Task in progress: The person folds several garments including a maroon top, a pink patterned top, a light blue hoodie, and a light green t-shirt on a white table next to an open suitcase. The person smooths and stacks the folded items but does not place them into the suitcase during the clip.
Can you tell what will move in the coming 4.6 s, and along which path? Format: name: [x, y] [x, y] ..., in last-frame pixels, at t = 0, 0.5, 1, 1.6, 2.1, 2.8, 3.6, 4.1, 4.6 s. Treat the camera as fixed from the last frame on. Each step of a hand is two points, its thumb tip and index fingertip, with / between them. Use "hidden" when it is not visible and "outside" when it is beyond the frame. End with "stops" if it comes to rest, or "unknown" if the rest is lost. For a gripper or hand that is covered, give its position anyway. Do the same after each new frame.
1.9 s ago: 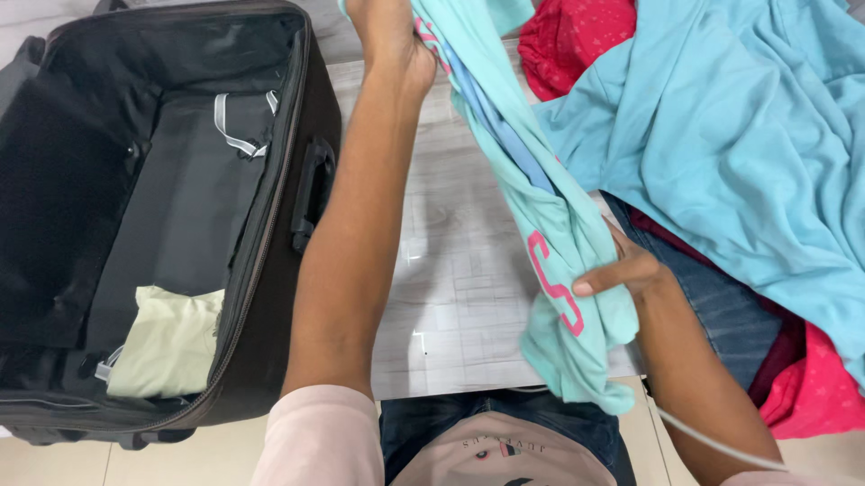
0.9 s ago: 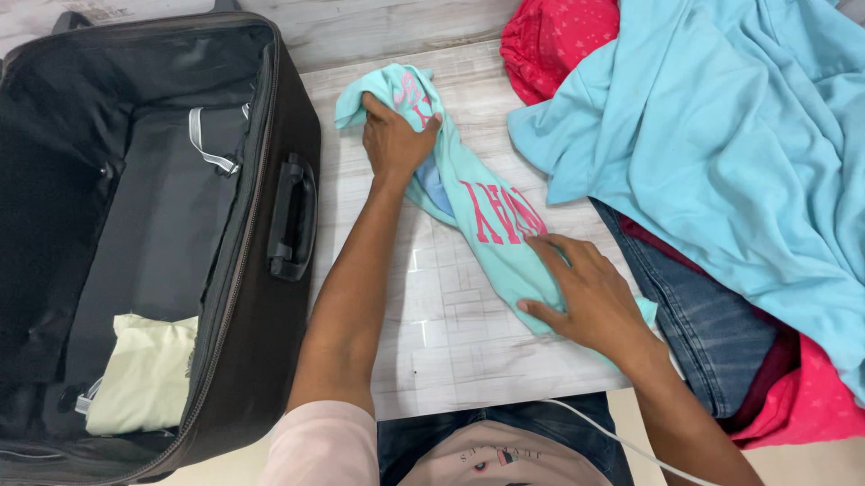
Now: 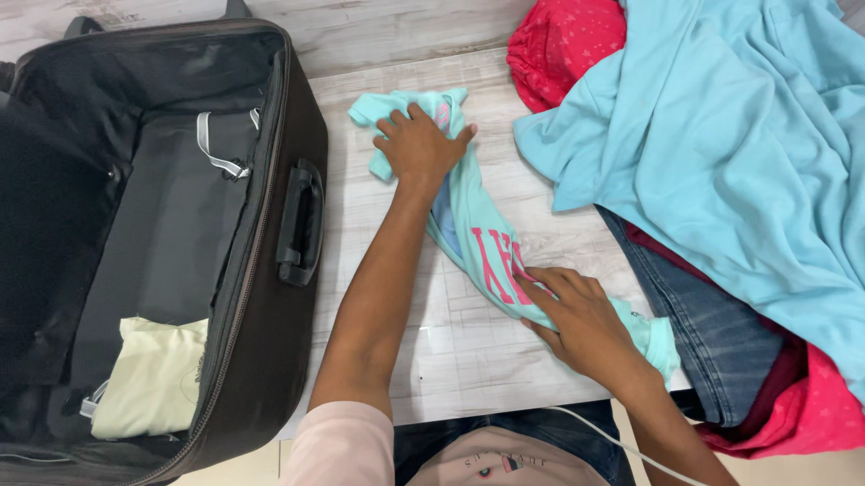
mint t-shirt with pink lettering: [489, 240] [496, 227] [505, 233] [576, 223] outside [826, 185] [704, 173] stops
left hand: [465, 133]/[410, 115] [405, 105]/[383, 97] [468, 150]/[428, 108] [465, 76]/[428, 36] outside [715, 76]/[707, 14] [436, 210]/[401, 164] [411, 226]/[372, 198] [411, 226]/[377, 198]
right hand: [527, 325]/[520, 276] [542, 312]/[547, 261] [540, 333]/[549, 264] [632, 368]/[643, 291] outside [811, 283]/outside [387, 280]/[382, 249] [205, 396]/[117, 333] [231, 406]/[148, 352]

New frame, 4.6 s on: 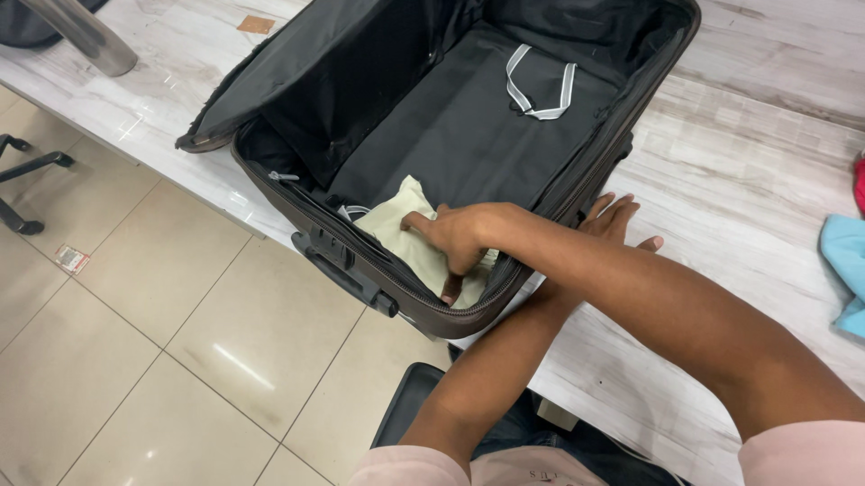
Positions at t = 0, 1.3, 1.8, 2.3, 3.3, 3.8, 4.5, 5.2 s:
pale green t-shirt with dark print: [412, 236] [753, 228] outside outside outside outside outside outside
left hand: [661, 251]/[631, 206] [684, 199]/[715, 206] [749, 151]/[746, 153] outside/[860, 281] outside/[855, 177] outside [818, 196]/[827, 207] outside
right hand: [454, 306]/[402, 223] [803, 273]/[841, 238] outside outside outside outside outside outside

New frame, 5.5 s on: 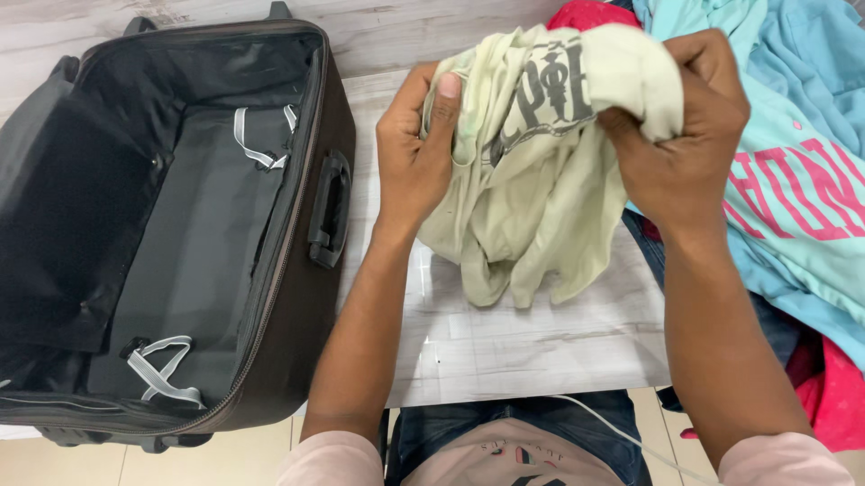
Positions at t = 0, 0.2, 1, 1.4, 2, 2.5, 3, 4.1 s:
pale green t-shirt with dark print: [538, 162] [558, 185] [551, 156] [524, 178] [550, 142] [523, 185] [518, 196] [497, 237]
left hand: [458, 82]/[478, 74] [555, 158]/[533, 103] [528, 114]/[519, 140] [533, 86]/[540, 97] [457, 72]/[482, 120] [542, 114]/[538, 79] outside/[448, 0] [460, 91]/[441, 90]
right hand: [593, 101]/[615, 65] [564, 106]/[570, 59] [634, 82]/[625, 59] [523, 173]/[523, 123] [665, 60]/[666, 29] [571, 131]/[580, 65] [548, 279]/[549, 208] [575, 317]/[566, 298]

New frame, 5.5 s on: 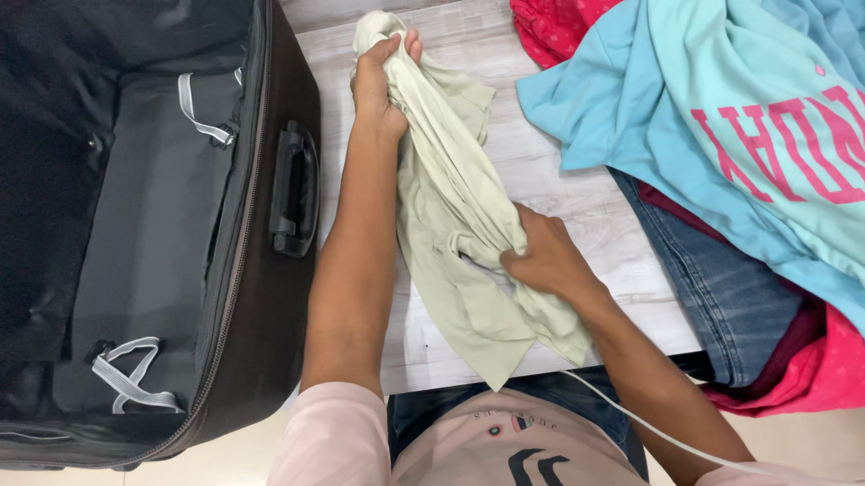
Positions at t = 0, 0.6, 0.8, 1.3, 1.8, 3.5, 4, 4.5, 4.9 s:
mint t-shirt with pink lettering: [781, 115] [781, 115] [781, 115] [781, 115] [813, 122] outside [849, 121] outside outside
pale green t-shirt with dark print: [459, 203] [492, 190] [499, 192] [554, 138] stops
light blue hoodie: [655, 142] [655, 142] [655, 142] [655, 142] [655, 142] [762, 224] [771, 209] [772, 222] [747, 200]
right hand: [504, 256]/[499, 214] [528, 273]/[498, 225] [534, 257]/[515, 223] [536, 260]/[551, 221] [834, 217]/outside [740, 160]/[848, 28] [860, 235]/outside [836, 268]/outside [789, 233]/outside

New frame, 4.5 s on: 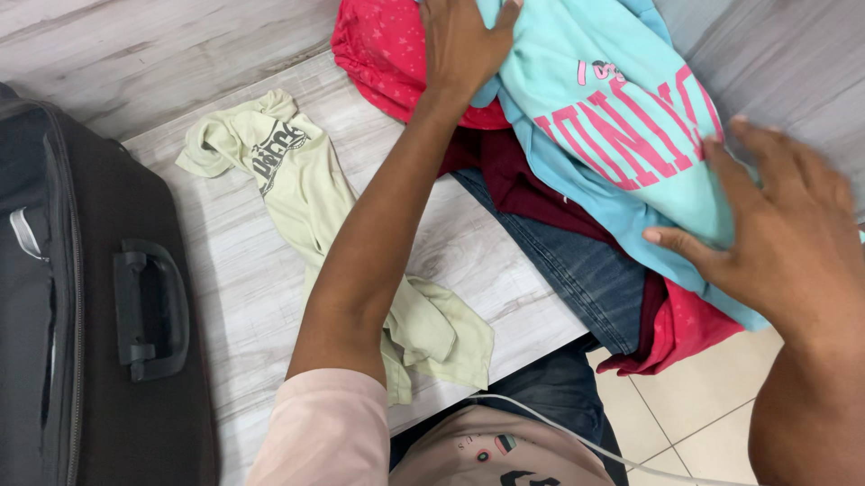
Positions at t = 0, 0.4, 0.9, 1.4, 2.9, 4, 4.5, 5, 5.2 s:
mint t-shirt with pink lettering: [629, 128] [643, 122] [641, 121] [607, 128] stops
pale green t-shirt with dark print: [314, 223] [314, 223] [314, 223] [314, 223] [255, 330] [210, 354] [180, 369] [322, 282] [344, 264]
light blue hoodie: [601, 200] [574, 191] stops
right hand: [646, 235]/[704, 141] [609, 212]/[647, 109] [604, 227]/[654, 112] [550, 270]/[617, 149] [379, 325]/[349, 283] [383, 300]/[333, 275] [420, 343]/[381, 315] [452, 322]/[449, 272] [451, 305]/[453, 243]

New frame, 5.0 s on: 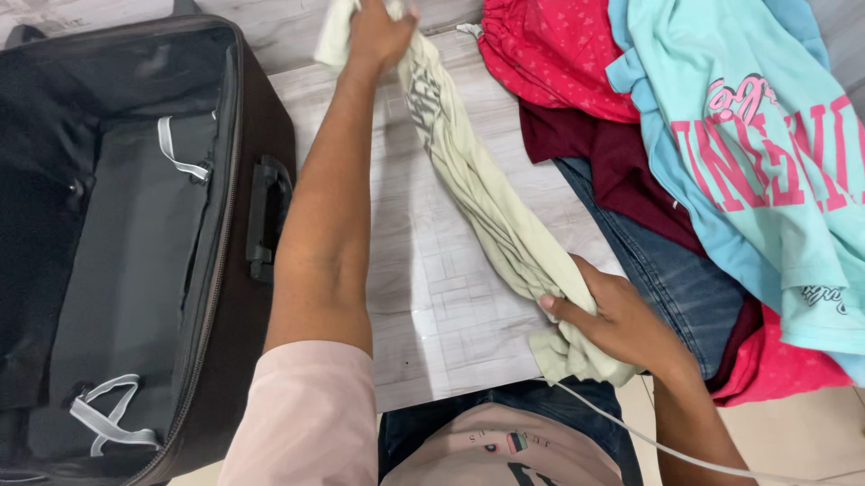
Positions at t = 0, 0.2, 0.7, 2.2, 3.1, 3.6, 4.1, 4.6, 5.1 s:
pale green t-shirt with dark print: [497, 213] [499, 215] [476, 205] [492, 200] [575, 206] [840, 154] [822, 136] [808, 124] [784, 112]
right hand: [546, 304]/[548, 259] [549, 288]/[565, 231] [513, 286]/[508, 227] [556, 275]/[576, 219] [652, 319]/[666, 250] outside [808, 254]/outside [735, 254]/[823, 175] [737, 197]/[793, 148]

